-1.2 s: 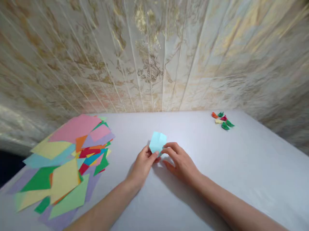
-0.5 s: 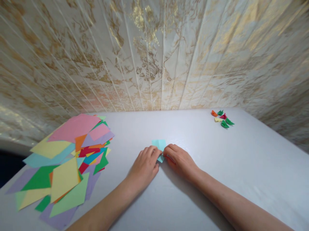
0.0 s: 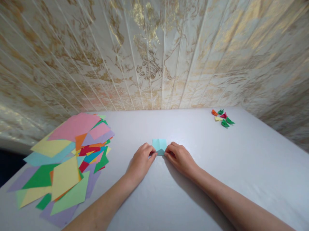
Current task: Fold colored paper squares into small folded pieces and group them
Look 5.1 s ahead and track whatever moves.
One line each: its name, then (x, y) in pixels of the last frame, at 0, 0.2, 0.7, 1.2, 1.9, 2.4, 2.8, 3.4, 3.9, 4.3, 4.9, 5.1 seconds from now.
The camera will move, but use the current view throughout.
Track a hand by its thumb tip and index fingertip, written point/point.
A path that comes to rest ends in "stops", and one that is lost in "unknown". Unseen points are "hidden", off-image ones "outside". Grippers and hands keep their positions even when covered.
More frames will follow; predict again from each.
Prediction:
left hand: (156, 153)/(156, 156) (155, 151)/(155, 156) (155, 153)/(154, 156) (154, 154)/(154, 156) (153, 153)/(154, 155) (155, 164)/(161, 159) (153, 166)/(156, 163) (159, 160)/(159, 154) (158, 150)/(159, 156) (163, 150)/(160, 153) (159, 161)/(162, 160) (160, 159)/(161, 159)
right hand: (167, 153)/(166, 156) (167, 151)/(167, 155) (167, 152)/(168, 155) (168, 152)/(168, 156) (169, 152)/(168, 155) (170, 159)/(164, 160) (175, 162)/(171, 165) (170, 145)/(165, 142) (174, 140)/(169, 141) (171, 158)/(160, 156) (170, 158)/(165, 160) (168, 156)/(167, 158)

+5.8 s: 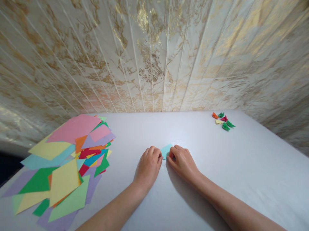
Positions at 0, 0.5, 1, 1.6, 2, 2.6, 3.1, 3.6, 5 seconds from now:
left hand: (160, 157)/(162, 159) (161, 166)/(165, 164) (161, 165)/(166, 160) (158, 167)/(166, 160) (154, 162)/(164, 156) (158, 159)/(162, 162) (163, 163)/(164, 166) (160, 160)/(162, 162) (159, 157)/(161, 161)
right hand: (170, 156)/(170, 159) (170, 156)/(170, 159) (173, 160)/(169, 161) (180, 169)/(176, 169) (171, 167)/(164, 164) (173, 164)/(166, 162) (175, 170)/(167, 169) stops

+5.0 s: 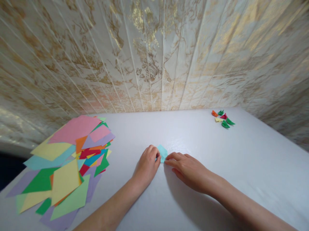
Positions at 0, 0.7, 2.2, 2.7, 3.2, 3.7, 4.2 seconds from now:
left hand: (158, 156)/(160, 159) (155, 174)/(159, 163) (164, 164)/(165, 161) (156, 152)/(158, 154) (163, 156)/(161, 161) stops
right hand: (176, 167)/(165, 166) (174, 170)/(165, 167) (173, 160)/(165, 157) (167, 154)/(164, 152) (169, 156)/(168, 158) (167, 157)/(160, 156) (164, 157)/(165, 159)

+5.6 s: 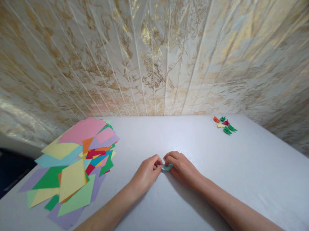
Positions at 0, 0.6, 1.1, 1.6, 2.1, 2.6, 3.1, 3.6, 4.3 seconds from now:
left hand: (162, 167)/(163, 168) (160, 172)/(163, 173) (160, 171)/(162, 174) (159, 168)/(160, 172) (158, 172)/(162, 172) (159, 172)/(162, 175) (160, 171)/(162, 173) (159, 169)/(161, 173) (158, 168)/(162, 171)
right hand: (175, 167)/(166, 168) (174, 173)/(166, 168) (171, 168)/(167, 170) (169, 164)/(168, 166) (173, 168)/(165, 166) (172, 171)/(166, 172) (170, 169)/(164, 171) (169, 166)/(167, 169) (169, 164)/(168, 167)

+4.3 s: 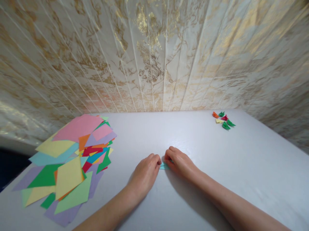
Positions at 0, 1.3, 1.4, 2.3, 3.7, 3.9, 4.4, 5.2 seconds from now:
left hand: (156, 164)/(160, 167) (155, 180)/(163, 168) (155, 180)/(162, 167) (154, 179)/(159, 169) (154, 171)/(159, 163) (156, 172)/(160, 169) (155, 169)/(158, 170) (155, 167)/(157, 166)
right hand: (168, 160)/(167, 163) (168, 158)/(167, 162) (168, 157)/(167, 161) (169, 178)/(160, 169) (170, 164)/(165, 166) (166, 168)/(162, 169) (163, 170)/(162, 170) (161, 167)/(163, 170)

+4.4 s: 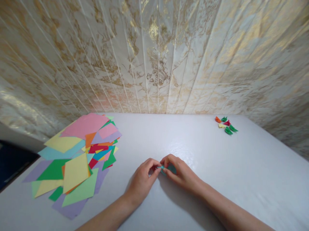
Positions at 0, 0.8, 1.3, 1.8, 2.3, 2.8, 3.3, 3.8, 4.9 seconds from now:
light blue folded paper: (168, 169) (167, 171) (166, 172) (168, 171) (167, 169) (171, 166) (175, 156) (171, 153) (167, 154)
left hand: (159, 168)/(161, 170) (159, 166)/(161, 166) (160, 167)/(159, 170) (161, 169)/(161, 170) (160, 168)/(160, 174) (157, 169)/(165, 158) (165, 156)/(168, 158) (169, 154)/(166, 156) (167, 152)/(166, 156)
right hand: (166, 170)/(166, 170) (165, 167)/(167, 170) (165, 168)/(167, 171) (165, 169)/(166, 171) (166, 168)/(166, 170) (167, 158)/(170, 165) (175, 148)/(170, 156) (171, 153)/(172, 156) (173, 156)/(163, 153)

